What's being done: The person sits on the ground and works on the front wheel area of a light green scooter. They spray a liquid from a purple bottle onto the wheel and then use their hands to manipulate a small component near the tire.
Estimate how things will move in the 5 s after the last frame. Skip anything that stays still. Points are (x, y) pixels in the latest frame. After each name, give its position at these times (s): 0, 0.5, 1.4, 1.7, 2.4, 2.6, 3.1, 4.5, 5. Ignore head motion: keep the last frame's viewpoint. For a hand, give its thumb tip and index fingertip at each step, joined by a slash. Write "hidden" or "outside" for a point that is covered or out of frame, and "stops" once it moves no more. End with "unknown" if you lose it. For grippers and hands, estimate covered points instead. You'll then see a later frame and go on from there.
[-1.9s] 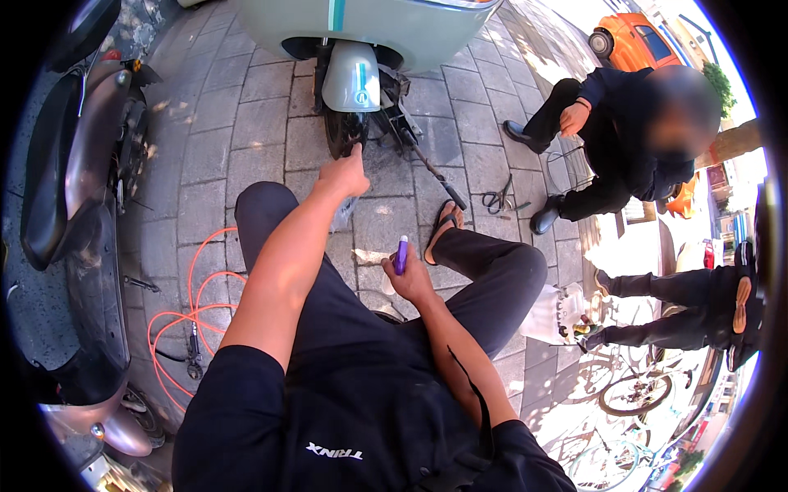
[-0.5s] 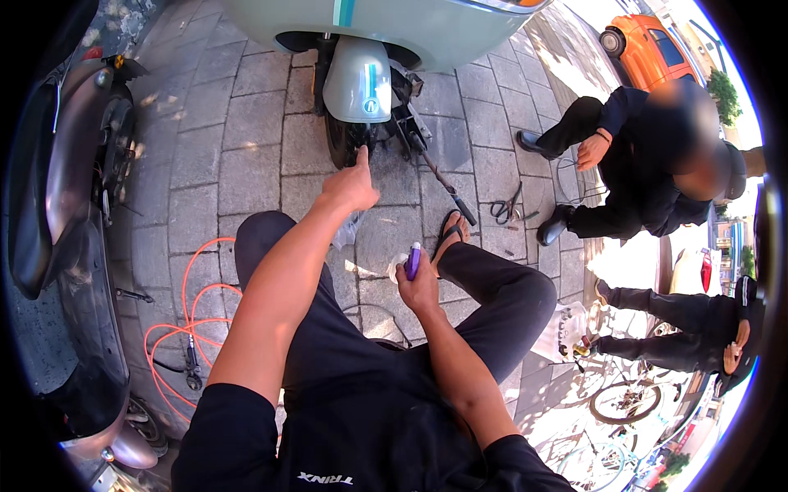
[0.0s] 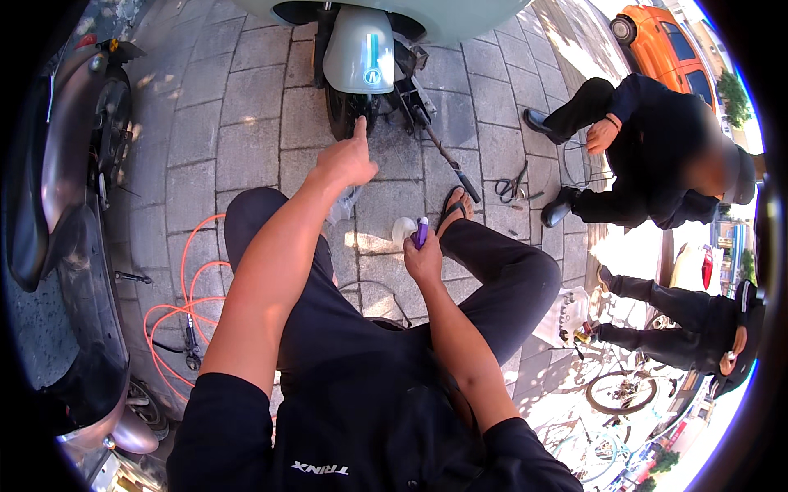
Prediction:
clear plastic bag with dark strips: (343, 205) (343, 231) (368, 271) (373, 276) (353, 294) (332, 260) (324, 227) (401, 291) (372, 262)
left hand: (370, 167)/(355, 119) (372, 220)/(373, 198) (420, 243)/(416, 221) (431, 252)/(429, 226) (375, 216)/(390, 207) (352, 186)/(373, 187) (349, 162)/(374, 170) (447, 233)/(445, 231) (415, 196)/(417, 201)
right hand: (407, 241)/(417, 239) (407, 246)/(425, 240) (454, 228)/(451, 235) (449, 225)/(447, 221) (499, 257)/(485, 269) (570, 302)/(560, 295) (522, 326)/(520, 324) (577, 283)/(570, 283) (440, 211)/(429, 213)

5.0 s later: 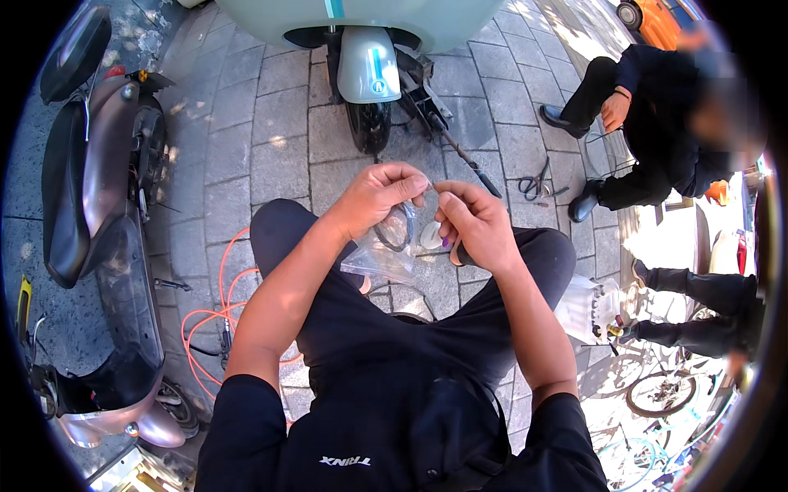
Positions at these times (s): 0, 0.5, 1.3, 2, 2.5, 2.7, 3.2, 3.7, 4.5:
clear plastic bag with dark strips: (385, 246) (361, 189) (375, 173) stops
small thin metal pick: (433, 186) (412, 159) (391, 134) (399, 137) (398, 132) (397, 131) hidden hidden hidden
left hand: (420, 182)/(424, 189) (366, 142)/(367, 151) (384, 124)/(378, 136) (393, 127)/(377, 145) (390, 122)/(372, 139) (391, 125)/(373, 138) (388, 124)/(370, 135) stops
right hand: (444, 194)/(436, 198) (401, 136)/(400, 141) (399, 124)/(396, 128) (404, 136)/(401, 136) (402, 133)/(399, 135) (402, 131)/(399, 134) (397, 128)/(395, 131) (393, 127)/(391, 129) (393, 125)/(392, 125)

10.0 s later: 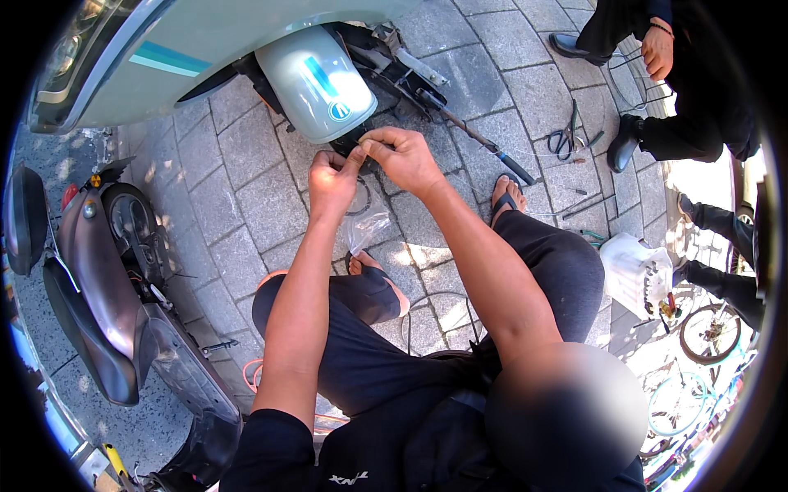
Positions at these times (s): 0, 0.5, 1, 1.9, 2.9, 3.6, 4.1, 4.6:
spray bottle with purple trigger: (457, 255) (457, 255) (457, 255) (457, 255) (457, 255) (463, 237) (402, 223) (392, 210)
right hand: (368, 146)/(365, 143) (368, 146)/(365, 143) (369, 144)/(365, 142) (369, 140)/(365, 139) (492, 224)/(485, 199) (458, 230)/(467, 218) (387, 194)/(388, 171) (378, 181)/(380, 168)

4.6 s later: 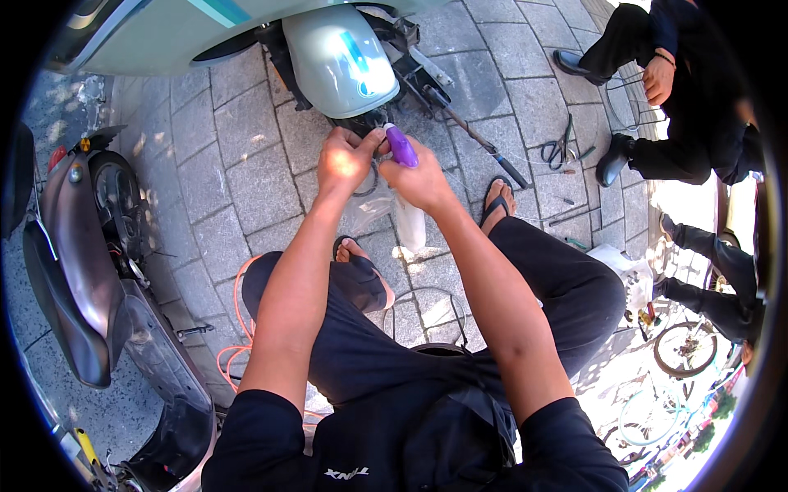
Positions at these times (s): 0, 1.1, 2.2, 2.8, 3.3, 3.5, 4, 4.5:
spray bottle with purple trigger: (406, 191) (451, 211) stops
right hand: (384, 166)/(385, 154) (499, 207)/(516, 197) (400, 133)/(403, 126) (393, 132)/(393, 131) (390, 128)/(389, 125) stops

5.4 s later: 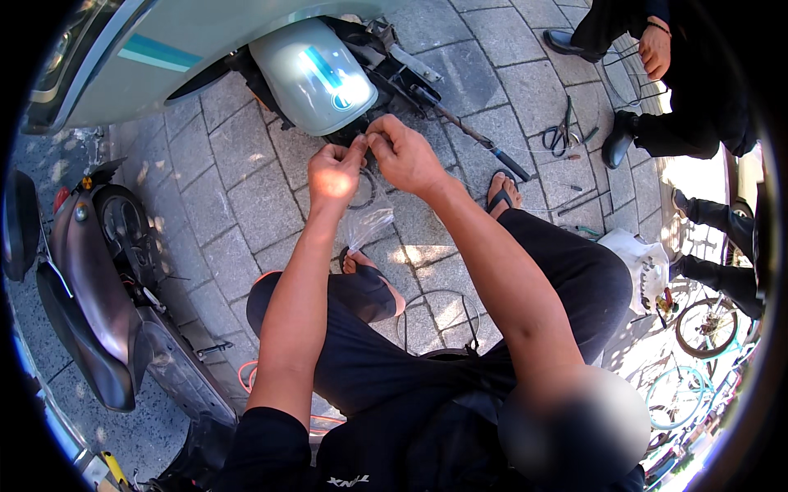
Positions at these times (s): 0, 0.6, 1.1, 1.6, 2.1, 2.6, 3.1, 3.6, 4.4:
left hand: (363, 137)/(355, 160) (363, 139)/(357, 162) (364, 138)/(358, 162) (364, 139)/(357, 161) (364, 135)/(356, 159) (367, 139)/(358, 166) (363, 141)/(348, 162) (358, 143)/(330, 131) (370, 142)/(349, 120)

